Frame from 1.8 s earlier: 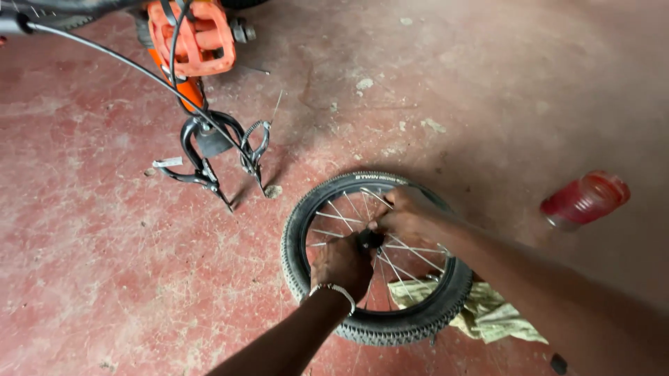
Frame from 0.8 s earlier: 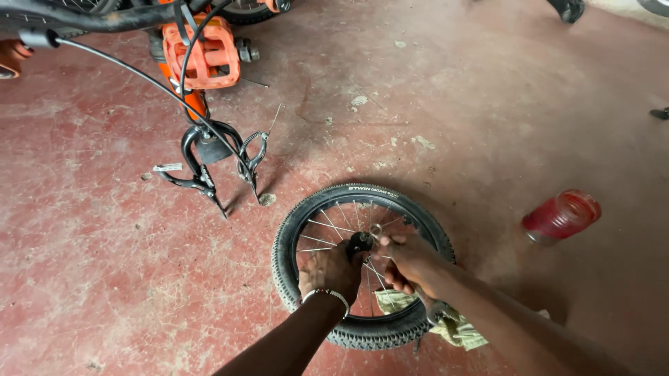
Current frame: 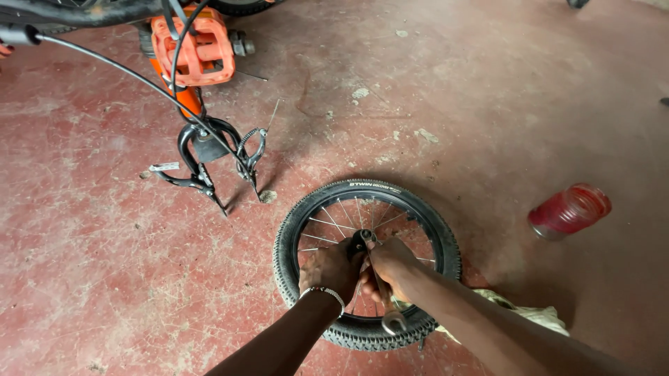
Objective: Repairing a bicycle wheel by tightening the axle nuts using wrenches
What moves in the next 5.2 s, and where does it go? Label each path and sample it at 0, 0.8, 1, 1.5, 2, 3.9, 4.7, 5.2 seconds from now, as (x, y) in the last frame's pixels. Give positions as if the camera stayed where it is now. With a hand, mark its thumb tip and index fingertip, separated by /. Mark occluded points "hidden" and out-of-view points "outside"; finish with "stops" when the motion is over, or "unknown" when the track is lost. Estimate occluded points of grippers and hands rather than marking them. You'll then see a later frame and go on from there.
flat wrench with red handle and black head: (355, 245) (356, 246) (355, 246) (355, 247) (357, 240) (322, 269) (350, 253) (366, 250)
silver combination wrench: (380, 282) (423, 238) (424, 237) (402, 260) (451, 252) (494, 271) stops
silver offset double ring wrench: hidden hidden hidden hidden hidden (384, 288) (408, 260) (399, 291)
left hand: (362, 249)/(356, 261) (361, 255)/(343, 257) (361, 259)/(345, 261) (358, 253)/(348, 266) (361, 252)/(340, 247) (351, 298)/(348, 306) (335, 272)/(342, 245) (358, 264)/(349, 239)
right hand: (375, 240)/(368, 265) (425, 202)/(422, 222) (458, 221)/(448, 225) (424, 275)/(416, 266) (467, 266)/(464, 273) (368, 247)/(356, 260) (373, 233)/(373, 256) (392, 245)/(384, 259)

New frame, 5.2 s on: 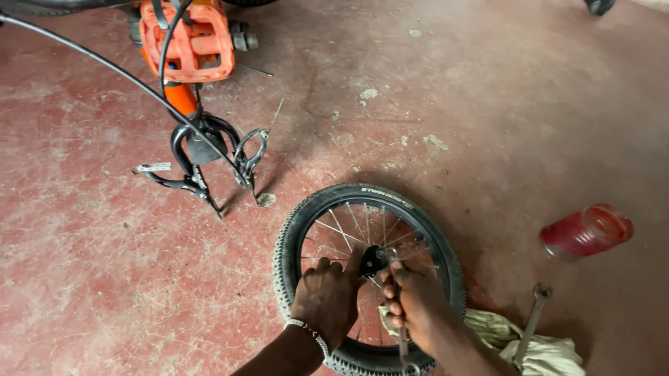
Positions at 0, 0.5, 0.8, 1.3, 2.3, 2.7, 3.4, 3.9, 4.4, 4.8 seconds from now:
silver offset double ring wrench: (400, 313) (386, 312) (396, 309) (409, 302) (419, 280) (389, 303) (373, 297) (381, 294) (387, 287) (382, 261)
left hand: (357, 281)/(349, 253) (352, 282)/(354, 273) (355, 279)/(361, 262) (363, 276)/(358, 261) (350, 280)/(346, 264) (357, 272)/(351, 275) (354, 287)/(354, 265) (355, 284)/(353, 256) (361, 280)/(356, 265) (376, 279)/(351, 268)
right hand: (396, 262)/(386, 278) (388, 261)/(375, 275) (386, 259)/(380, 273) (382, 263)/(382, 277) (428, 298)/(407, 266) (389, 290)/(377, 304) (369, 297)/(361, 299) (377, 293)/(363, 290) (377, 303)/(375, 317) (371, 307)/(398, 261)

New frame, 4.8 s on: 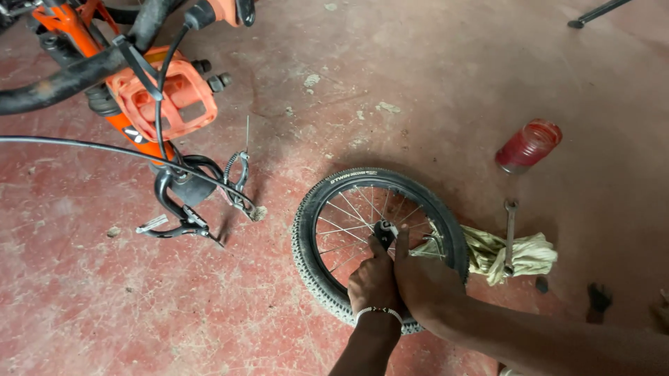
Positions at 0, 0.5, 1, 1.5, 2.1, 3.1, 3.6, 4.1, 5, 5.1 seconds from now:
small bicycle wheel with black tire: (379, 248) (389, 273) (398, 254) (403, 261) (402, 259) (401, 256) (401, 255) (362, 242) (349, 237) (354, 238)
flat wrench with red handle and black head: (383, 237) (390, 259) (396, 240) (395, 250) (391, 247) (376, 258) (369, 266) (368, 232) (356, 217) (364, 216)
silver offset double ring wrench: (396, 234) (436, 267) (464, 226) (448, 259) (420, 277) (436, 231) (437, 238) (482, 193) (400, 244) (405, 248)
left hand: (395, 251)/(369, 250) (370, 262)/(361, 251) (394, 274)/(384, 245) (383, 282)/(383, 253) (393, 283)/(382, 251) (378, 275)/(374, 255) (353, 283)/(322, 285) (362, 232)/(295, 225) (354, 216)/(315, 223) (357, 212)/(317, 219)
right hand: (404, 276)/(410, 228) (437, 269)/(452, 282) (459, 237)/(463, 254) (450, 245)/(431, 245) (415, 263)/(408, 272) (422, 228)/(433, 246) (432, 230)/(436, 250) (478, 203)/(473, 213) (405, 230)/(386, 228) (406, 226)/(381, 217)

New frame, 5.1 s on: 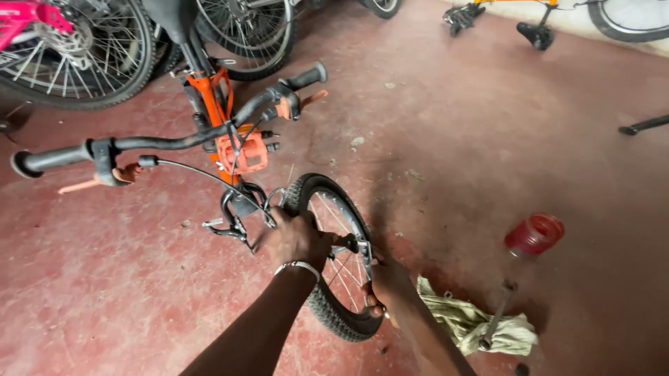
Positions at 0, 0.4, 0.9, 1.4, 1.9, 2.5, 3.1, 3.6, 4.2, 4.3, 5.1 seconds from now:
small bicycle wheel with black tire: (332, 256) (343, 235) (346, 239) (346, 230) (352, 227) (361, 228) (343, 227) (354, 218) (355, 226) (355, 223) (356, 213)
flat wrench with red handle and black head: (343, 242) (358, 226) (360, 227) (364, 222) (369, 217) (377, 216) (351, 211) (371, 206) (371, 217) (371, 214) (373, 200)
silver offset double ring wrench: (369, 274) (368, 256) (369, 255) (390, 254) (382, 244) (382, 244) (378, 261) (393, 257) (395, 269) (399, 265) (383, 267)
left hand: (338, 237)/(310, 236) (350, 218)/(326, 198) (341, 190)/(330, 188) (361, 223)/(347, 184) (359, 210)/(352, 189) (374, 202)/(361, 183) (343, 190)/(328, 193) (371, 187)/(359, 180) (367, 196)/(354, 191) (363, 194)/(350, 192) (364, 175)/(353, 176)
right hand: (372, 257)/(358, 247) (375, 254)/(366, 257) (374, 266)/(378, 245) (384, 243)/(371, 240) (378, 243)/(372, 248) (376, 266)/(385, 256) (371, 233)/(367, 241) (390, 222)/(379, 231) (383, 226)/(379, 241) (384, 227)/(380, 239) (385, 216)/(378, 234)

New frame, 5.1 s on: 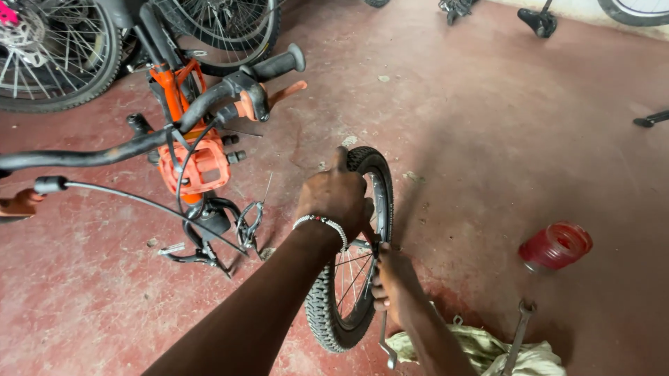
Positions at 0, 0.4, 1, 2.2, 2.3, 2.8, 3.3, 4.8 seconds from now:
small bicycle wheel with black tire: (350, 251) (354, 240) (360, 234) (377, 247) (378, 242) (353, 254) (357, 256) (360, 264)
flat wrench with red handle and black head: (370, 234) (374, 218) (380, 215) hidden hidden hidden hidden hidden
silver offset double ring wrench: (384, 308) (383, 243) (386, 238) (414, 309) (421, 295) (389, 326) (390, 335) (394, 284)
left hand: (359, 204)/(346, 203) (356, 180)/(350, 180) (370, 169)/(359, 167) (388, 212)/(383, 202) (387, 218)/(393, 195) (350, 244)/(344, 239) (363, 235)/(343, 220) (359, 224)/(350, 225)
right hand: (386, 245)/(377, 267) (384, 239)/(383, 256) (390, 232)/(386, 254) (392, 249)/(394, 259) (389, 252)/(387, 264) (372, 259)/(370, 276) (368, 267)/(377, 282) (384, 277)/(379, 294)

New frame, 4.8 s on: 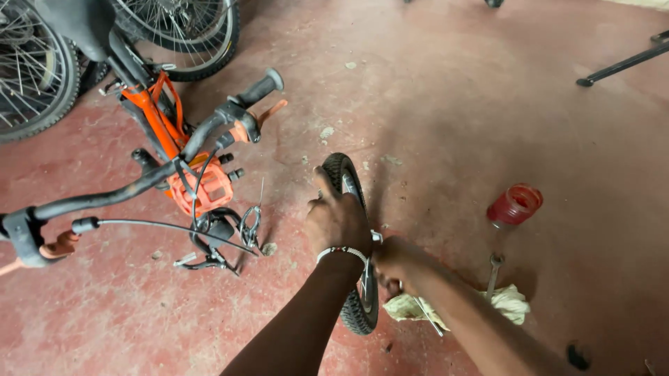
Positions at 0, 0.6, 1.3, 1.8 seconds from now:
small bicycle wheel with black tire: (351, 243) (348, 238) (343, 239) (338, 242)
silver offset double ring wrench: (383, 256) (383, 244) (372, 245) (371, 262)
left hand: (346, 209)/(338, 211) (346, 205)/(339, 197) (327, 197)/(319, 202) (312, 198)/(288, 190)
right hand: (373, 251)/(371, 267) (374, 247)/(375, 256) (367, 252)/(365, 257) (370, 271)/(367, 260)

